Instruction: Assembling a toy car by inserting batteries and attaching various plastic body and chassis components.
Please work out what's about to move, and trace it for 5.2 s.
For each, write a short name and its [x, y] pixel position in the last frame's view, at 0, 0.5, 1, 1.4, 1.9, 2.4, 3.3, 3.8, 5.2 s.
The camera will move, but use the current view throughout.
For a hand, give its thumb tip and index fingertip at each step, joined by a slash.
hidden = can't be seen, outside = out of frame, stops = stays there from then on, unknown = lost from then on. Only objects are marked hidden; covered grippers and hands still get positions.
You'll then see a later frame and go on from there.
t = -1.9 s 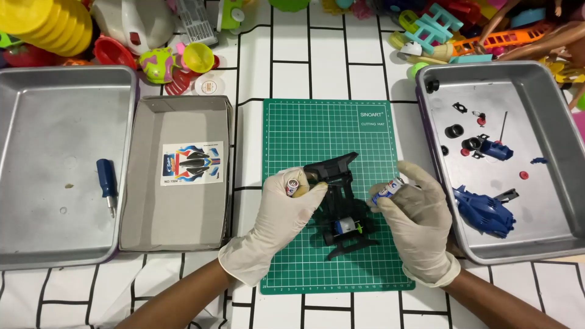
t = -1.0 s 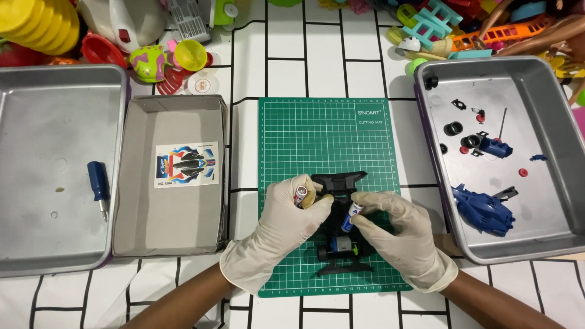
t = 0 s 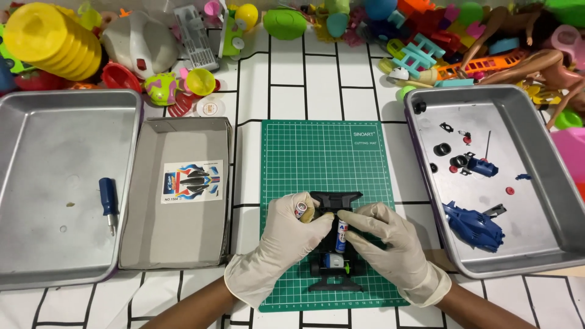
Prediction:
blue and white AA battery: [300, 210] [297, 208] [293, 204] [296, 203] [295, 205] [297, 201] [312, 197] [359, 218] [328, 233]
left hand: [331, 212]/[303, 222] [330, 213]/[299, 222] [332, 214]/[303, 219] [335, 215]/[295, 214] [331, 213]/[297, 219] [323, 201]/[311, 216] [327, 202]/[332, 175] [322, 211]/[304, 158] [321, 214]/[328, 195]
right hand: [345, 233]/[343, 213] [340, 234]/[341, 215] [342, 241]/[352, 220] [346, 237]/[352, 219] [348, 232]/[351, 209] [356, 227]/[350, 193] [315, 208]/[320, 202] [353, 229]/[345, 206] [332, 247]/[325, 237]

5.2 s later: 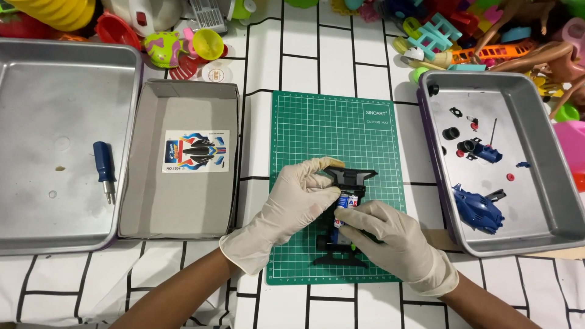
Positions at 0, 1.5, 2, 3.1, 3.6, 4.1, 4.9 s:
blue and white AA battery: [353, 203] [355, 215] [354, 214] [356, 210] [361, 221] [362, 227] [205, 174]
blue and white AA battery: [342, 209] [346, 214] [347, 211] [347, 212] [353, 220] [354, 222] [193, 177]
left hand: [339, 188]/[347, 170] [346, 201]/[338, 170] [343, 195]/[337, 168] [343, 188]/[343, 166] [344, 188]/[346, 165] [340, 196]/[341, 170] [194, 187]/[208, 166]
right hand: [344, 224]/[340, 212] [358, 209]/[356, 192] [354, 206]/[351, 187] [348, 214]/[351, 197] [353, 222]/[354, 209] [364, 219]/[365, 217] [400, 192]/[387, 171]

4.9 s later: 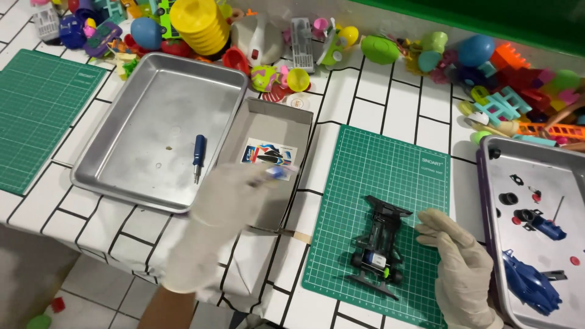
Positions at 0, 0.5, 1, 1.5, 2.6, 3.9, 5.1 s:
black toy car chassis: [379, 247] [379, 247] [382, 244] [398, 241] [394, 242] [391, 244] [390, 247]
blue and white AA battery: [280, 172] [235, 177] [192, 183] stops
blue and white AA battery: [273, 171] [179, 165] [193, 170] stops
small blue plastic cover: [548, 228] [548, 228] [548, 228] [548, 228] [557, 253] [543, 252] [543, 252]
left hand: [265, 182]/[278, 169] [172, 177]/[142, 156] [383, 224]/[373, 209] [395, 221]/[392, 210] [390, 219]/[389, 210] [385, 222]/[387, 209] [390, 220]/[387, 217]
right hand: [440, 235]/[431, 213] [425, 238]/[418, 228] [413, 242]/[414, 219] [412, 244]/[417, 224] [568, 251]/[567, 243] [546, 201]/[529, 195] [409, 225]/[407, 217]

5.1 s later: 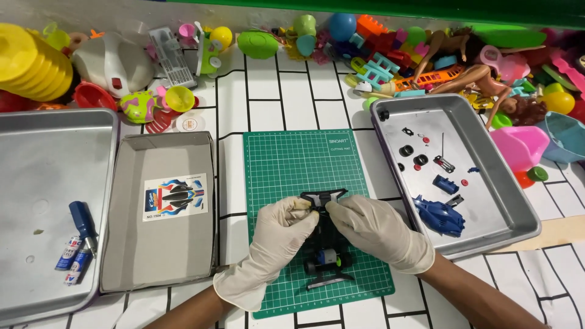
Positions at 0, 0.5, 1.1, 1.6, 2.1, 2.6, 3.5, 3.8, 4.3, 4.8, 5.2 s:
flat black plastic chassis cover: [454, 201] [454, 201] [454, 201] [454, 201] [454, 201] [454, 201] [463, 191] [427, 184] [383, 172] [363, 202] [369, 189]
right hand: [336, 209]/[332, 204] [333, 214]/[331, 182] [352, 201]/[354, 166] [457, 166]/[449, 160] [484, 172]/[477, 167] [485, 176]/[472, 158] [446, 199]/[458, 192] [429, 195]/[440, 182] [392, 187]/[393, 173] [386, 200]/[363, 193] [379, 195]/[370, 174]

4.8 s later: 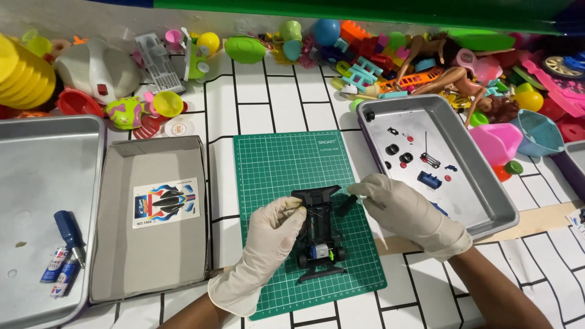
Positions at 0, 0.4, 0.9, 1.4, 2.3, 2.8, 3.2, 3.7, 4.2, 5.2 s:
black toy car chassis: [318, 234] [320, 233] [317, 234] [316, 235] [320, 237] [318, 244] [338, 243] [332, 234] [308, 222] [315, 220]
flat black plastic chassis cover: [351, 200] [356, 186] [320, 196] [315, 200] [320, 212] [321, 218] [340, 233] [335, 222] [304, 195] [307, 195]
tiny blue plastic clip: [451, 167] [451, 167] [451, 167] [451, 167] [451, 167] [451, 167] [451, 167] [451, 167] [435, 174] [403, 187]
left hand: [305, 212]/[306, 207] [307, 211]/[307, 203] [306, 210]/[307, 205] [307, 211]/[305, 211] [311, 217]/[312, 215] [311, 217]/[298, 238] [324, 244]/[330, 228] [323, 229]/[326, 216] [296, 211]/[292, 194] [301, 207]/[300, 189]
right hand: [373, 197]/[351, 191] [366, 191]/[357, 172] [332, 215]/[325, 202] [328, 216]/[322, 199] [334, 217]/[333, 211] [331, 222]/[341, 226] [347, 240]/[345, 231] [343, 233]/[337, 217] [458, 168]/[450, 164] [411, 188]/[403, 187]

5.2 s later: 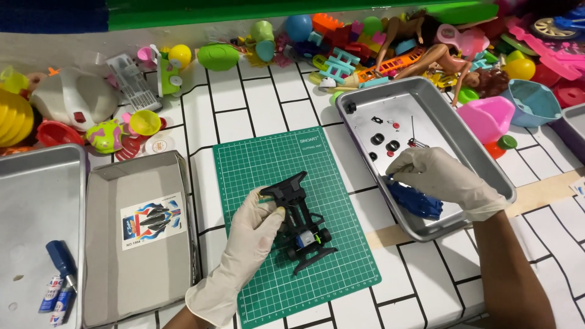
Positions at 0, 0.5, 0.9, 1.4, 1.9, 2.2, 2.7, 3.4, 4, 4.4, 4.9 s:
black toy car chassis: [299, 222] [302, 223] [297, 221] [299, 220] [301, 217] [309, 222] [299, 224] [295, 229] [297, 229] [297, 229] [287, 222]
black rubber tire: [393, 145] [393, 145] [393, 145] [393, 145] [393, 145] [393, 145] [400, 144] [402, 130] [381, 153] [384, 154] [307, 227]
small black wheel hub: [373, 156] [373, 156] [373, 156] [373, 156] [373, 156] [373, 156] [373, 156] [373, 156] [373, 157] [372, 164] [302, 236]
left hand: [283, 211]/[281, 192] [289, 221]/[280, 183] [286, 217]/[274, 181] [291, 216]/[266, 195] [297, 224]/[284, 195] [303, 237]/[294, 197] [292, 225]/[282, 199] [289, 225]/[273, 214] [282, 217]/[274, 209] [294, 223]/[286, 206] [292, 232]/[297, 217]
right hand: [395, 177]/[388, 177] [424, 171]/[420, 161] [422, 171]/[421, 159] [403, 181]/[404, 154] [410, 179]/[410, 168] [407, 170]/[396, 163] [400, 149]/[391, 142] [400, 134]/[389, 132] [385, 162]/[371, 150] [379, 166]/[370, 156] [311, 231]/[306, 221]

